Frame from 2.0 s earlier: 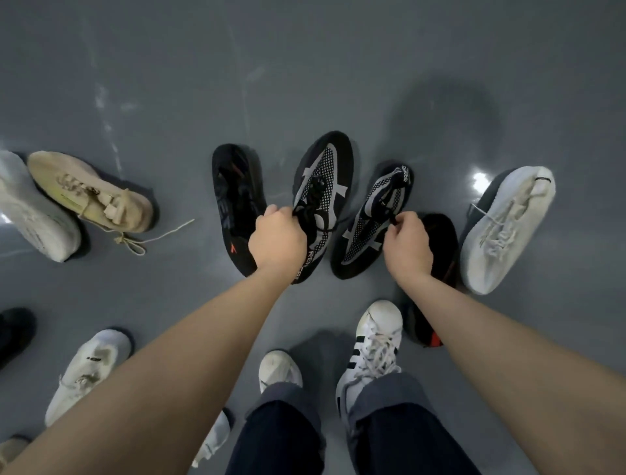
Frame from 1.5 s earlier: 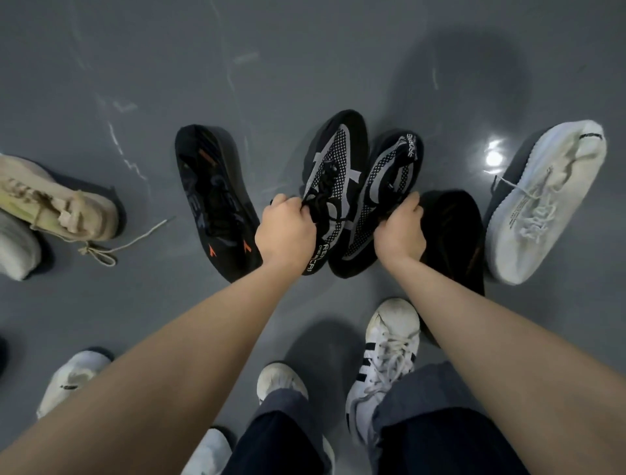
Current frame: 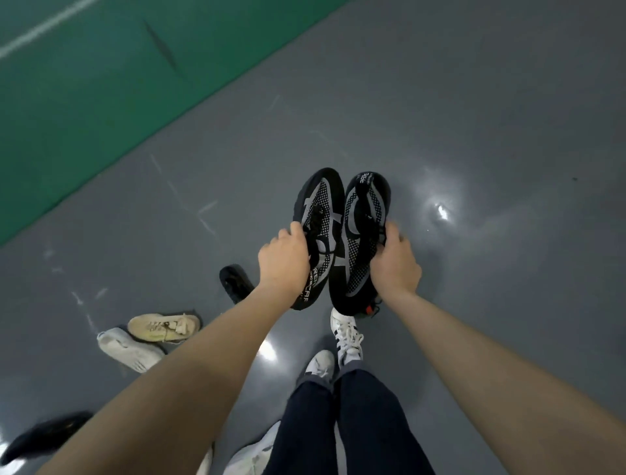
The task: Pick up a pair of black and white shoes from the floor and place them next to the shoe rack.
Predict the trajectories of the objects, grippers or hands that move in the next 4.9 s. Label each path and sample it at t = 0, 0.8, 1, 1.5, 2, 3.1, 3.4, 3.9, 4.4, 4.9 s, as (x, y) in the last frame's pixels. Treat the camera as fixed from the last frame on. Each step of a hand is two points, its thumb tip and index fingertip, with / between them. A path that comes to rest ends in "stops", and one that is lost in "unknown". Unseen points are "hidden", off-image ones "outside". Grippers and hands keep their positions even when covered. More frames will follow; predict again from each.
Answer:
black and white mesh shoe: (318, 235) outside outside hidden hidden outside outside outside outside outside
black and white mesh shoe: (359, 242) outside outside outside hidden outside outside outside outside outside
left hand: (295, 245)/(294, 236) outside outside unknown
right hand: (383, 247)/(385, 221) outside outside unknown

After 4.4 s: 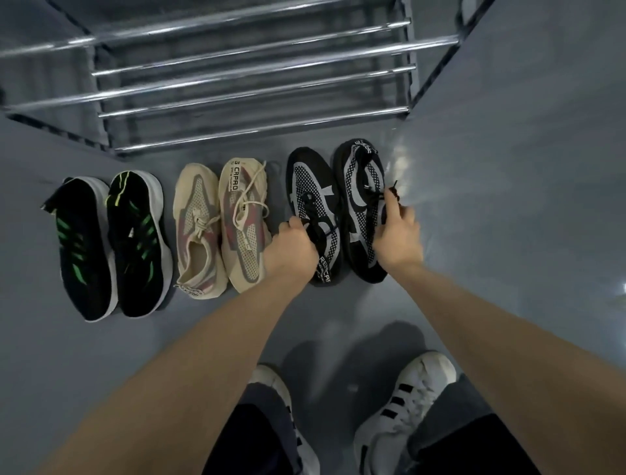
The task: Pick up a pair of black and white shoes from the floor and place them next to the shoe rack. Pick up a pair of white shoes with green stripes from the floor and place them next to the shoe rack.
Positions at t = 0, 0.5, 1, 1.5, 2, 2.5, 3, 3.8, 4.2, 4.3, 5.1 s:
black and white mesh shoe: (314, 214) (343, 179) (343, 179) (343, 179) hidden hidden hidden hidden hidden hidden hidden
black and white mesh shoe: (363, 209) (351, 204) (351, 204) (351, 204) (351, 204) hidden hidden hidden hidden hidden hidden
left hand: (304, 237)/(296, 226) (348, 244)/(334, 219) unknown
right hand: (385, 227)/(389, 186) (483, 239)/(463, 203) unknown

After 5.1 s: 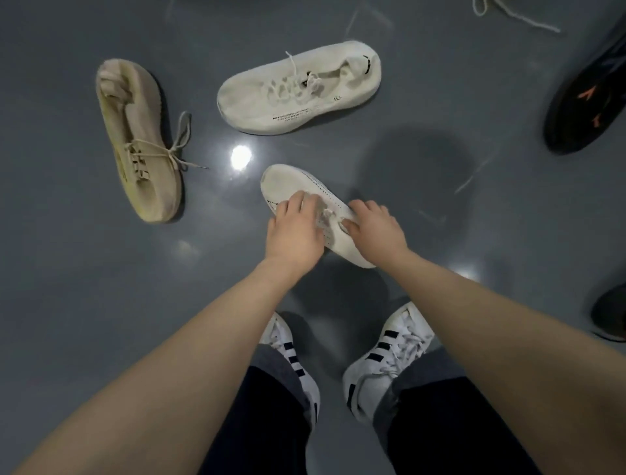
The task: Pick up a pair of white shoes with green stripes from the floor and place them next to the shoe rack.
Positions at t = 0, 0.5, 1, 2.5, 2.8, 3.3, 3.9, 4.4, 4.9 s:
white shoe with green stripes: (323, 215) (351, 169) hidden outside outside outside outside hidden hidden
left hand: (316, 224)/(316, 194) (343, 186)/(301, 145) unknown
right hand: (348, 216)/(352, 209) (414, 183)/(391, 181) unknown

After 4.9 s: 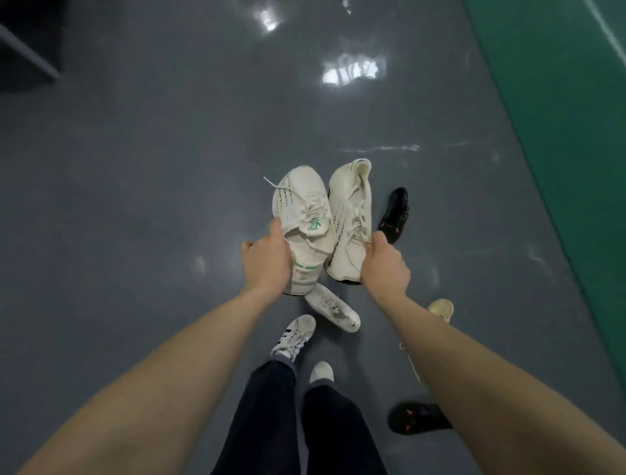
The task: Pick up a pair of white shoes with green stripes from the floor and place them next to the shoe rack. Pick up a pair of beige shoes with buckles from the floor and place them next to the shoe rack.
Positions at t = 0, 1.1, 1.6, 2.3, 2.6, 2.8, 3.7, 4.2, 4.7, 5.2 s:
white shoe with green stripes: (303, 228) outside outside outside outside outside outside outside outside outside
white shoe with green stripes: (349, 220) outside outside outside outside outside outside outside stops
left hand: (278, 239)/(278, 218) outside outside outside outside outside outside outside outside outside
right hand: (377, 245)/(375, 249) outside outside outside outside outside outside outside outside outside

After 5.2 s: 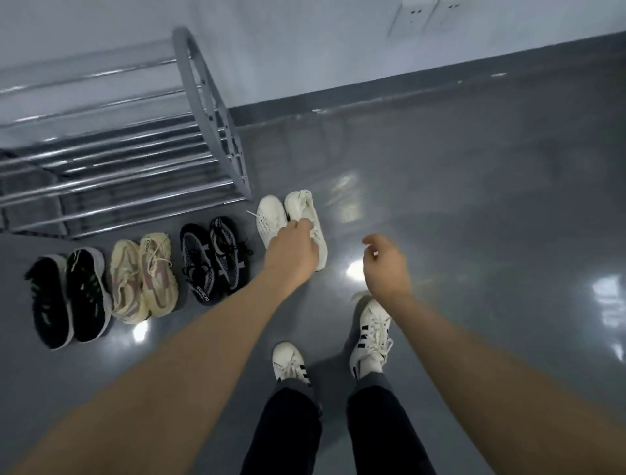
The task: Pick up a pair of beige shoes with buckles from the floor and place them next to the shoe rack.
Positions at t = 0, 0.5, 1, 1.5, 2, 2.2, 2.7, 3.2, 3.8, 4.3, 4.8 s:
left hand: (310, 236)/(311, 225) (475, 361)/(474, 330) outside unknown
right hand: (374, 249)/(364, 240) (555, 418)/(535, 388) outside unknown

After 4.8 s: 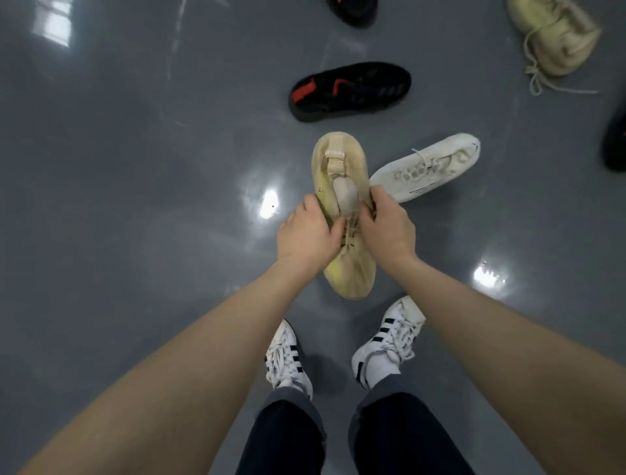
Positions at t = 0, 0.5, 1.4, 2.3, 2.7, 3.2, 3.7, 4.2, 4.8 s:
beige shoe with buckle: (343, 215) (503, 175) outside outside (527, 9) (529, 10) outside outside hidden
beige shoe with buckle: (553, 29) (553, 29) (553, 29) (553, 29) (535, 19) (543, 20) outside outside hidden
left hand: (340, 213)/(317, 205) (493, 157)/(446, 159) outside outside outside/(507, 5) outside/(507, 6) outside unknown
right hand: (362, 202)/(366, 210) (547, 154)/(552, 174) outside outside (566, 1)/outside (600, 2)/(579, 11) outside unknown

